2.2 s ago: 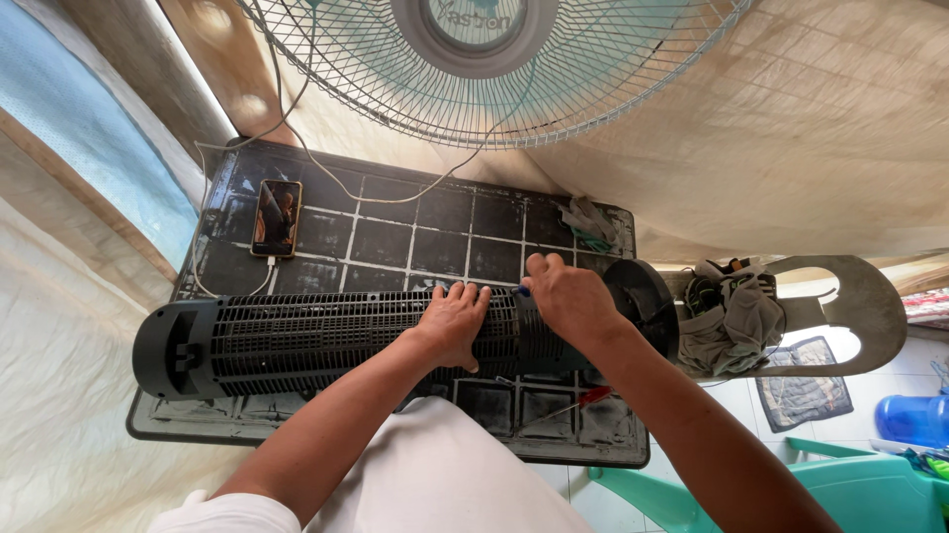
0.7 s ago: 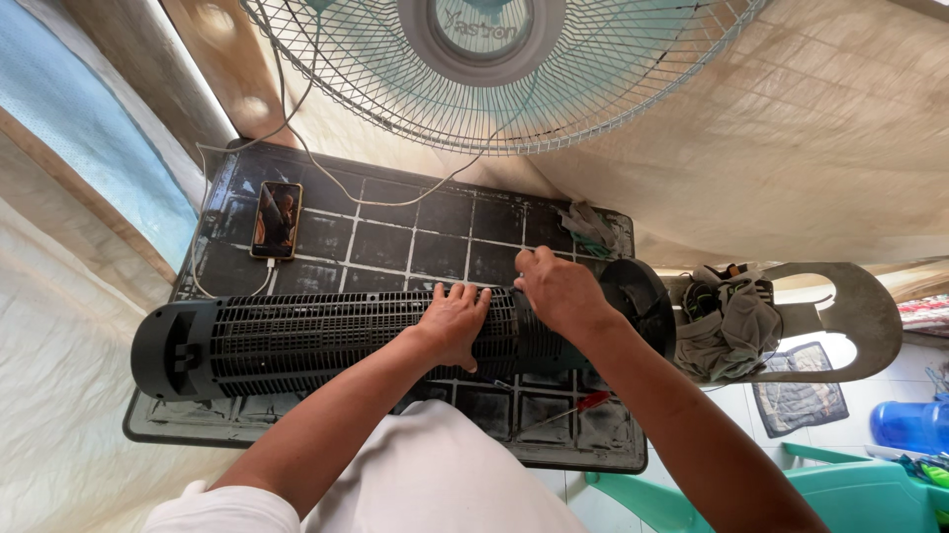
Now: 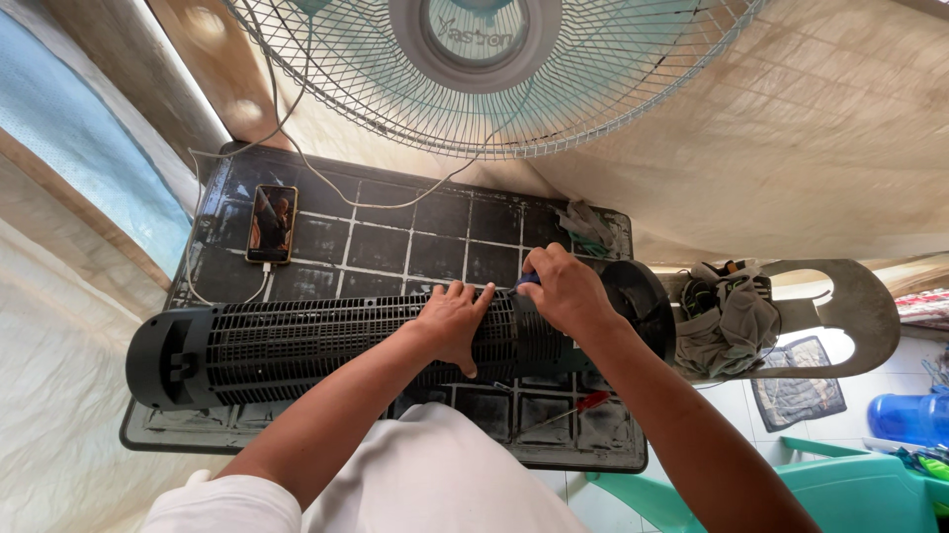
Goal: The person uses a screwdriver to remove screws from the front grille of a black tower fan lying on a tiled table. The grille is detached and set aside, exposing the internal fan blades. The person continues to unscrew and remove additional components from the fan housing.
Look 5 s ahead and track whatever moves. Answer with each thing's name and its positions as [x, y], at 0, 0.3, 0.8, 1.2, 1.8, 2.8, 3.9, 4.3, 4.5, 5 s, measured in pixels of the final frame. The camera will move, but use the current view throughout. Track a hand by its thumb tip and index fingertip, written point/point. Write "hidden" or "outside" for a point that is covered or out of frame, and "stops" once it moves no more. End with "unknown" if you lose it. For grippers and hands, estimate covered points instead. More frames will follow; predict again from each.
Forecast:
blue-handled screwdriver: [526, 280] [516, 291] [516, 289] [517, 291] [523, 293] [521, 292] [533, 303] [571, 328] [561, 400] [499, 413]
right hand: [518, 288]/[534, 272] [509, 276]/[521, 259] [512, 293]/[519, 265] [517, 297]/[524, 273] [519, 294]/[543, 280] [522, 295]/[530, 278] [541, 308]/[545, 292] [582, 339]/[591, 325] [579, 411]/[584, 401] [508, 416]/[514, 405]

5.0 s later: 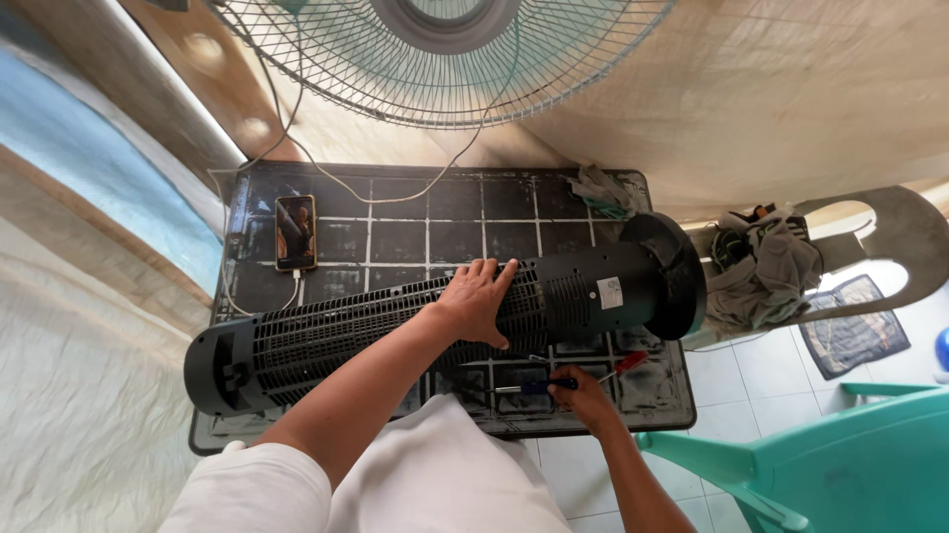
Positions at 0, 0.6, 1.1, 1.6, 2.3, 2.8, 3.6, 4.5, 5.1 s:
black tower fan grille: [393, 326] [393, 326] [393, 326] [419, 326] [420, 327] [420, 329] [416, 330] [421, 336] [424, 342]
left hand: [503, 350]/[512, 259] [498, 350]/[509, 259] [508, 347]/[517, 253] [460, 357]/[438, 262] [310, 305]/[306, 307] [312, 311]/[307, 311] [305, 314]/[302, 311] [307, 303]/[298, 307] [287, 296]/[294, 310]
right hand: [548, 388]/[552, 377] [555, 372]/[559, 359] [528, 262]/[530, 245] [533, 243]/[543, 244] [533, 230]/[545, 244] [536, 234]/[548, 250] [528, 239]/[533, 255] [544, 259]/[539, 277] [552, 276]/[547, 289]

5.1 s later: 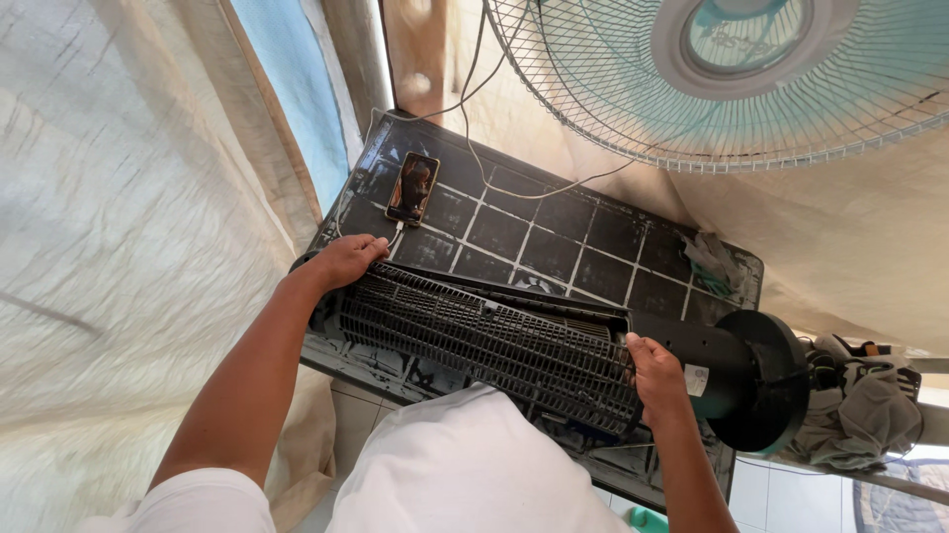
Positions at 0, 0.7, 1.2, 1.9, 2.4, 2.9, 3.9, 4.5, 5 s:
black tower fan grille: [489, 341] [494, 334] [501, 336] [503, 339] [504, 326] [492, 332] [544, 320] [513, 311] [492, 302]
left hand: [384, 241]/[382, 255] [332, 279]/[332, 260] [333, 327]/[325, 295] [340, 285]/[332, 302] [329, 279]/[330, 295] [312, 262]/[336, 304] [393, 273]/[381, 253] [450, 319]/[468, 285] [480, 328]/[494, 304]
right hand: [634, 334]/[621, 345] [640, 323]/[630, 332] [644, 329]/[645, 342] [652, 316]/[647, 336] [641, 300]/[631, 311] [627, 325]/[616, 332] [711, 347]/[692, 352] [666, 349]/[646, 357] [656, 346]/[638, 355]

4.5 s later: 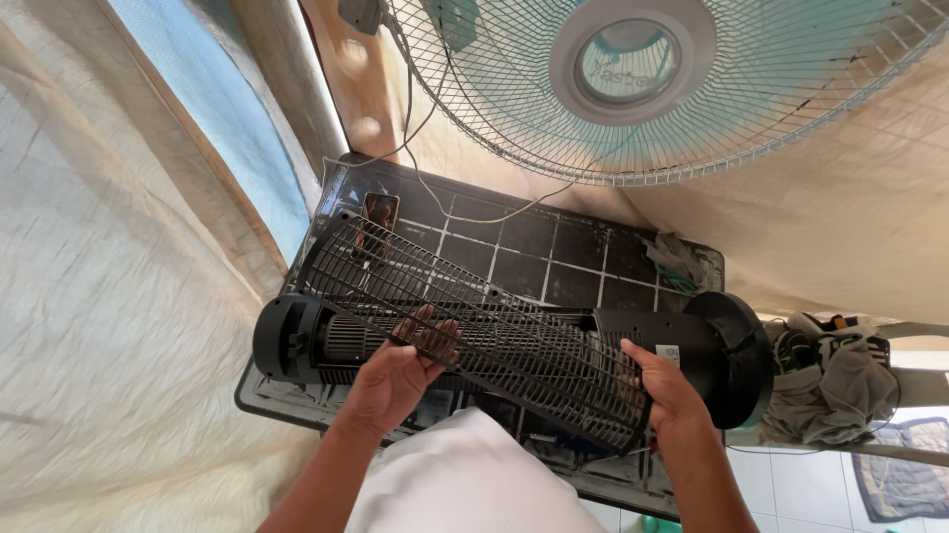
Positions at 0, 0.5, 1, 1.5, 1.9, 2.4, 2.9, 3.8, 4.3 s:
black tower fan grille: [477, 329] [457, 323] [431, 307] [425, 299] [450, 310] [544, 348] [586, 362] [540, 285] [549, 262]
left hand: [411, 347]/[427, 312] [444, 351]/[456, 326] [423, 339]/[435, 314] [420, 335]/[432, 310] [436, 335]/[447, 314] [456, 343]/[470, 321] [469, 364]/[478, 347] [436, 286]/[437, 288] [418, 292]/[419, 294]
right hand: [629, 343]/[613, 352] [620, 341]/[605, 352] [621, 341]/[607, 343] [619, 342]/[610, 346] [624, 344]/[607, 350] [693, 343]/[665, 350] [744, 347]/[713, 338] [690, 299]/[681, 288] [686, 255]/[676, 246]

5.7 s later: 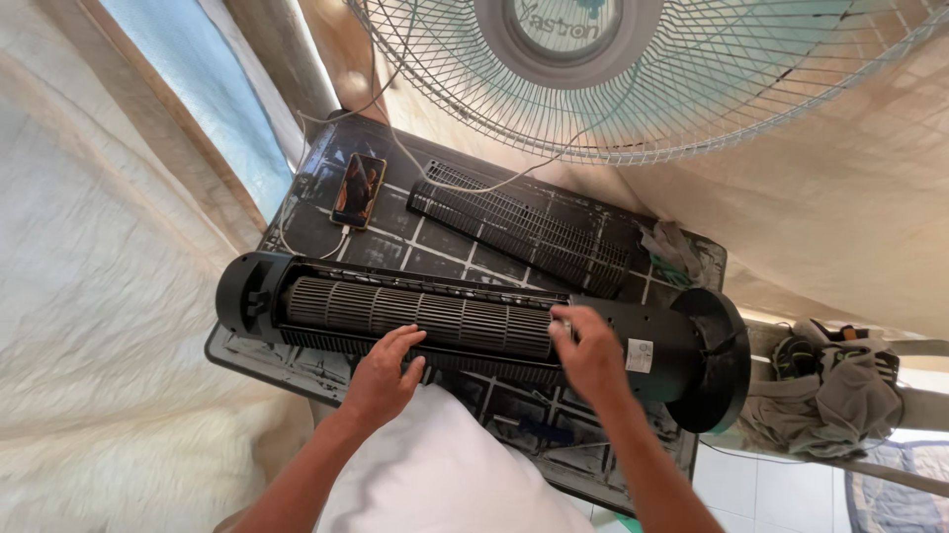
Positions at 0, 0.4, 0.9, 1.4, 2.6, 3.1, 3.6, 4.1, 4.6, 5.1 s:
left hand: [421, 361]/[421, 334] [417, 356]/[415, 320] [423, 362]/[422, 301] [420, 353]/[417, 306] [425, 336]/[420, 288] [428, 333]/[422, 289] [428, 338]/[429, 294] [427, 350]/[429, 294] [433, 348]/[435, 292] [435, 351]/[437, 295]
right hand: [555, 324]/[558, 306] [514, 359]/[532, 321] [545, 365]/[559, 313] [544, 357]/[562, 323] [592, 362]/[600, 347] [591, 363]/[601, 343] [547, 360]/[562, 332] [524, 358]/[528, 330] [581, 444]/[580, 438] [536, 410]/[546, 403]

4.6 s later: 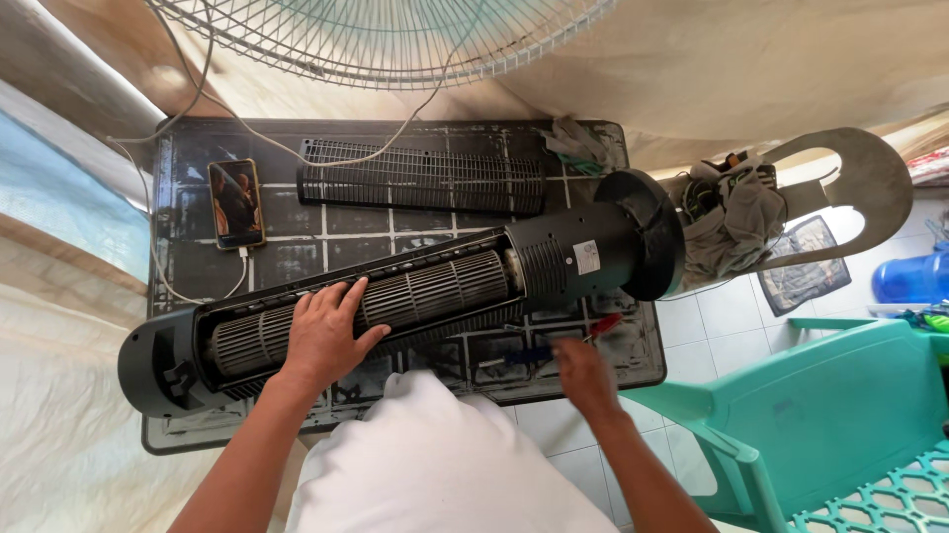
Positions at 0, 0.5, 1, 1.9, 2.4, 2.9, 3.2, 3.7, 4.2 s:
blue toothbrush: hidden hidden [573, 336] [547, 257] [367, 264] [210, 311] [259, 302] [310, 287] [366, 270]
left hand: [385, 330]/[360, 276] [389, 333]/[364, 278] [406, 330]/[389, 281] [391, 325]/[359, 286] [351, 341]/[306, 304] [348, 340]/[311, 307] [347, 341]/[309, 306] stops
right hand: [558, 348]/[556, 343] [508, 337]/[514, 326] [562, 332]/[565, 324] [553, 275]/[547, 240] [397, 263]/[395, 259] [240, 293]/[233, 298] [282, 287]/[280, 289] [333, 275]/[332, 275] [395, 259]/[388, 258]

